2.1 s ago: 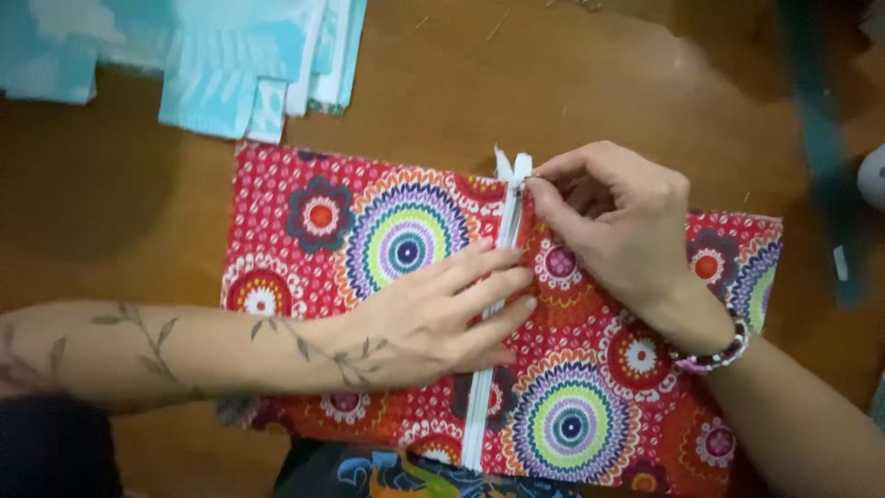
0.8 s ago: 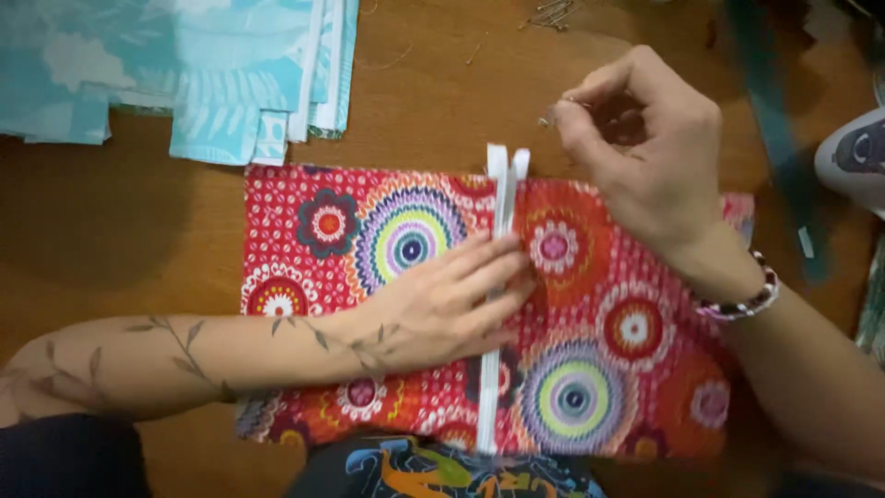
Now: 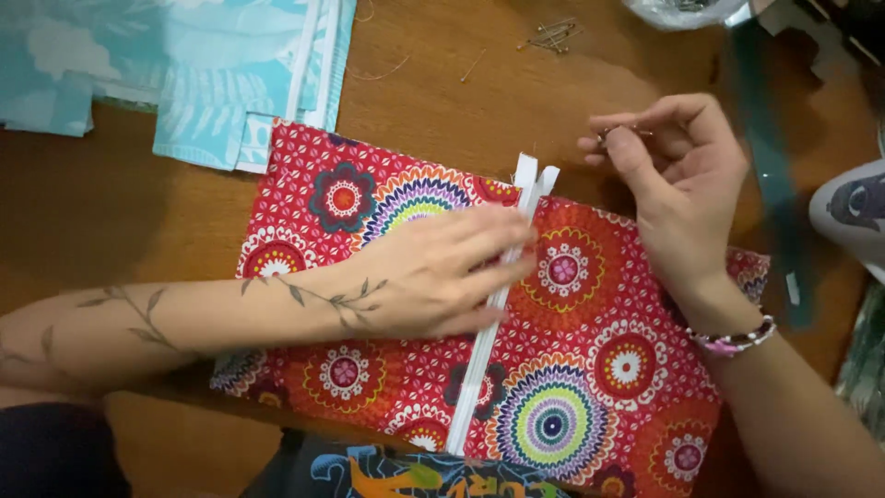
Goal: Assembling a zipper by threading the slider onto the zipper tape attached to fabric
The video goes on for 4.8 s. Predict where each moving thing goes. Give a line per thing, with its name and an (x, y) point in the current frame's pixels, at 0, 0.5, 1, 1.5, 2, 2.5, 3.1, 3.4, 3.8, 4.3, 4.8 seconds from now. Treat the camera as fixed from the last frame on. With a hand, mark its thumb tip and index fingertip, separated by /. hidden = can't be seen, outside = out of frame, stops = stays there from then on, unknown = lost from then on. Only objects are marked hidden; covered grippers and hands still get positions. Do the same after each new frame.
small metal zipper slider: (602, 140) (588, 141) (591, 142) (585, 145) (587, 147) (590, 145) (587, 143) (587, 144) (586, 142) (584, 143) (566, 157)
left hand: (508, 317)/(532, 260) (506, 310)/(536, 214) (522, 138)/(530, 126) (503, 145)/(548, 155) (520, 188)/(496, 171) (530, 138)/(516, 133) (512, 143)/(502, 158) (523, 178)/(507, 186) (534, 191)/(528, 148) (516, 201)/(514, 142) (543, 169)/(535, 131)
right hand: (614, 132)/(638, 125) (585, 150)/(594, 134) (591, 145)/(600, 136) (585, 148)/(596, 138) (587, 150)/(597, 140) (591, 148)/(602, 138) (590, 146)/(597, 135) (586, 147)/(596, 134) (586, 144)/(595, 135) (587, 143)/(595, 135) (572, 154)/(584, 140)

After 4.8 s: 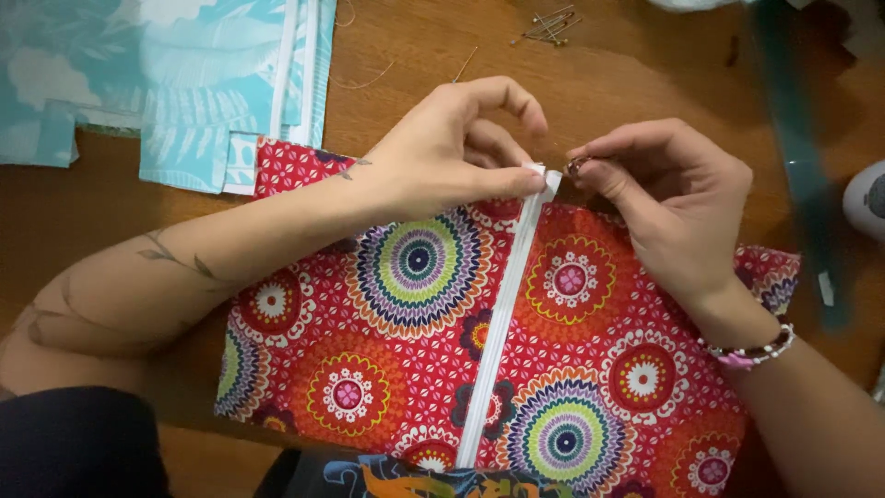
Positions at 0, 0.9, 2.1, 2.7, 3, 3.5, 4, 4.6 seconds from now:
small metal zipper slider: (573, 167) (539, 186) (525, 207) (532, 205) (533, 206) (534, 222) (537, 234) (529, 248)
left hand: (547, 184)/(537, 141) (541, 199)/(527, 152) (540, 188)/(539, 156) (538, 191)/(531, 167) (540, 193)/(534, 167) (544, 209)/(542, 170) (548, 226)/(551, 162) (542, 240)/(558, 177)
right hand: (579, 164)/(591, 148) (549, 187)/(544, 178) (552, 215)/(537, 214) (547, 231)/(560, 212) (553, 221)/(580, 197) (551, 239)/(626, 211) (549, 249)/(626, 226) (544, 251)/(624, 231)

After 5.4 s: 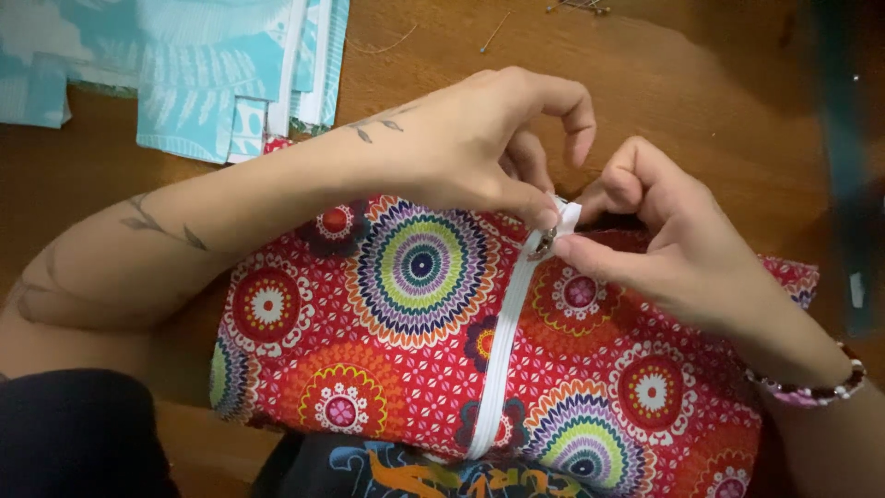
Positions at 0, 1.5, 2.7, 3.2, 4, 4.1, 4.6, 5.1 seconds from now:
red patterned fabric with white zipper: (503, 335) (505, 334) (505, 334) (505, 333) (494, 350) stops
small metal zipper slider: (545, 241) (551, 221) (546, 225) (548, 223) (535, 249) stops
left hand: (553, 224)/(569, 166) (572, 208)/(576, 168) (563, 219)/(580, 168) (564, 216)/(576, 170) (547, 240)/(569, 204) (547, 241)/(568, 206) (541, 251)/(580, 184) (538, 246)/(576, 194)
right hand: (560, 245)/(635, 212) (570, 238)/(589, 206) (557, 240)/(622, 205) (557, 238)/(632, 209) (547, 253)/(641, 226) (546, 257)/(634, 231) (545, 255)/(626, 228) (547, 255)/(641, 229)

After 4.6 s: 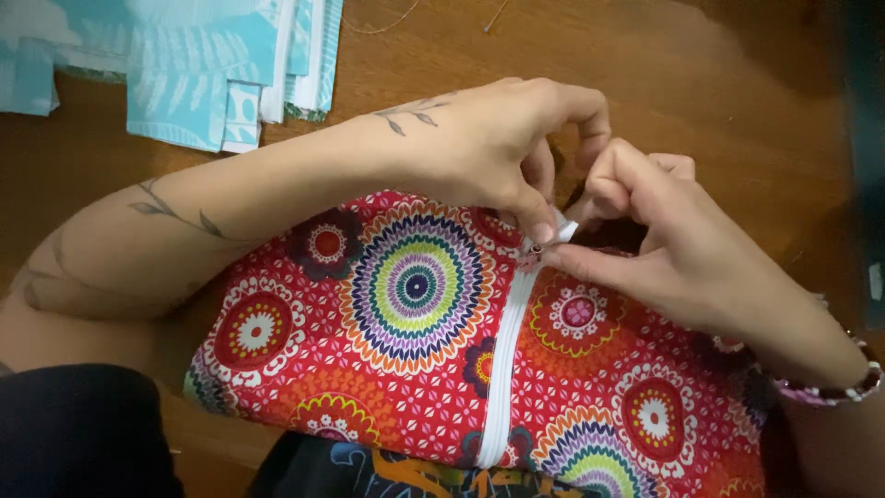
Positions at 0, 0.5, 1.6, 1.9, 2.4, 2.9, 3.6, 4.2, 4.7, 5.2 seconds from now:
red patterned fabric with white zipper: (501, 353) (502, 349) (505, 335) stops
small metal zipper slider: (535, 250) (539, 245) (549, 229) (548, 228) (543, 243) (546, 241) (548, 234) (545, 229) stops
left hand: (546, 242)/(580, 175) (543, 236)/(577, 186) (564, 213)/(567, 199) (567, 213)/(563, 200) (562, 230)/(561, 210) (566, 225)/(563, 199) (539, 238)/(562, 204) (538, 225)/(543, 183) (531, 229)/(538, 166) (540, 235)/(538, 179)
right hand: (548, 254)/(625, 218) (551, 250)/(640, 215) (583, 228)/(607, 196) (569, 245)/(591, 200) (557, 248)/(592, 207) (561, 249)/(614, 211) (563, 240)/(631, 213) (558, 235)/(620, 216) (560, 247)/(619, 217) (565, 241)/(604, 209)

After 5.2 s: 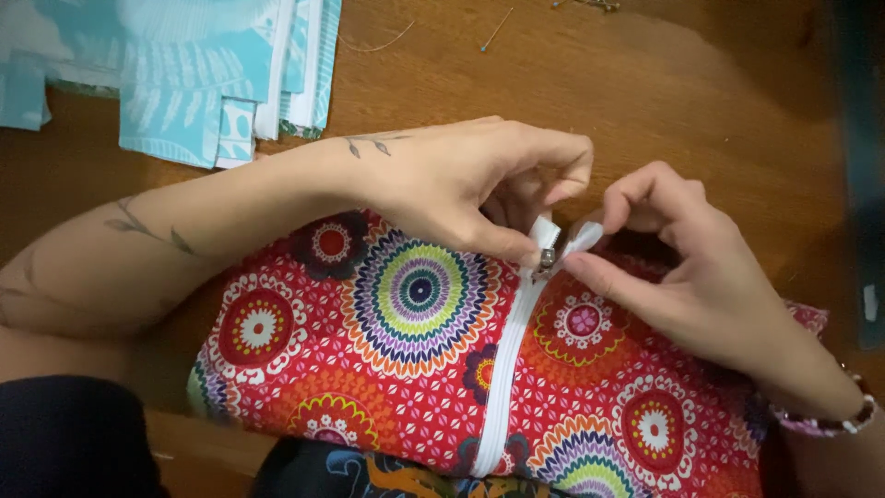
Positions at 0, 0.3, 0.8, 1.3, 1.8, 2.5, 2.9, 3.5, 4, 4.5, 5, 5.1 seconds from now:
small metal zipper slider: (546, 259) (552, 259) (544, 281) (545, 280) (554, 263) (556, 272) (552, 261) (556, 257) (545, 255) (547, 242) (543, 270) (541, 271)
left hand: (545, 262)/(545, 207) (546, 254)/(543, 204) (535, 269)/(555, 213) (545, 280)/(555, 222) (565, 237)/(570, 229) (563, 261)/(556, 268) (570, 233)/(563, 246) (575, 238)/(559, 246) (569, 235)/(554, 246) (568, 219)/(552, 231) (564, 248)/(549, 260) (560, 240)/(547, 254)
right hand: (571, 264)/(614, 234) (574, 279)/(640, 260) (559, 282)/(648, 262) (576, 267)/(634, 234) (578, 285)/(599, 239) (573, 276)/(629, 235) (520, 298)/(564, 258) (522, 298)/(572, 285) (508, 297)/(545, 281) (492, 404)/(505, 369) (509, 282)/(556, 278) (504, 285)/(551, 258)

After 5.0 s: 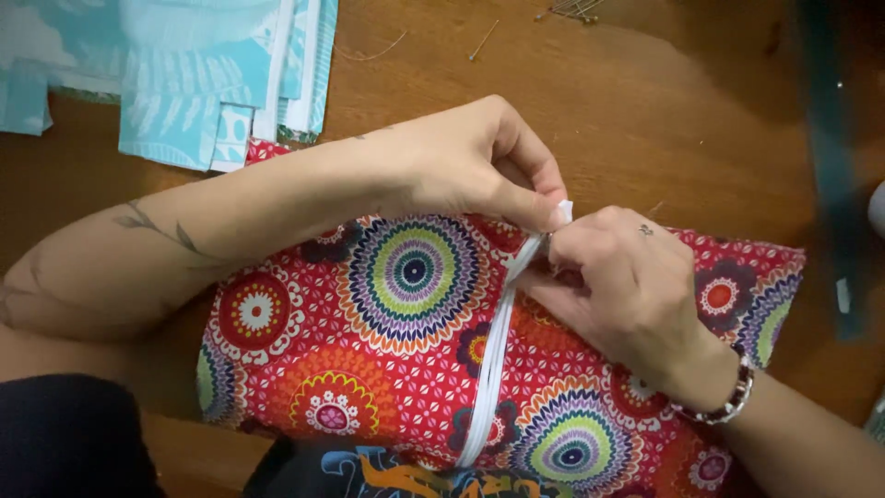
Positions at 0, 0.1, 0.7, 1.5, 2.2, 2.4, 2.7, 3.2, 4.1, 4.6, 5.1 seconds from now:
small metal zipper slider: (548, 245) (546, 246) (534, 254) (525, 277) (509, 331) (485, 434) (519, 471) outside (571, 319) hidden hidden
left hand: (569, 224)/(554, 236) (565, 216)/(551, 230) (555, 195)/(540, 205) (561, 191)/(570, 181) (523, 298)/(563, 235) (519, 302)/(561, 241) (514, 310)/(555, 261) (518, 400)/(531, 311) (488, 452)/(523, 306) (509, 411)/(523, 291) (566, 223)/(541, 203)
right hand: (513, 257)/(561, 254) (508, 260)/(555, 233) (528, 283)/(541, 279) (520, 305)/(534, 305) (514, 341)/(511, 333) (485, 450)/(485, 443) outside outside (582, 310)/(577, 315) (652, 250)/(627, 248) (550, 226)/(566, 234)

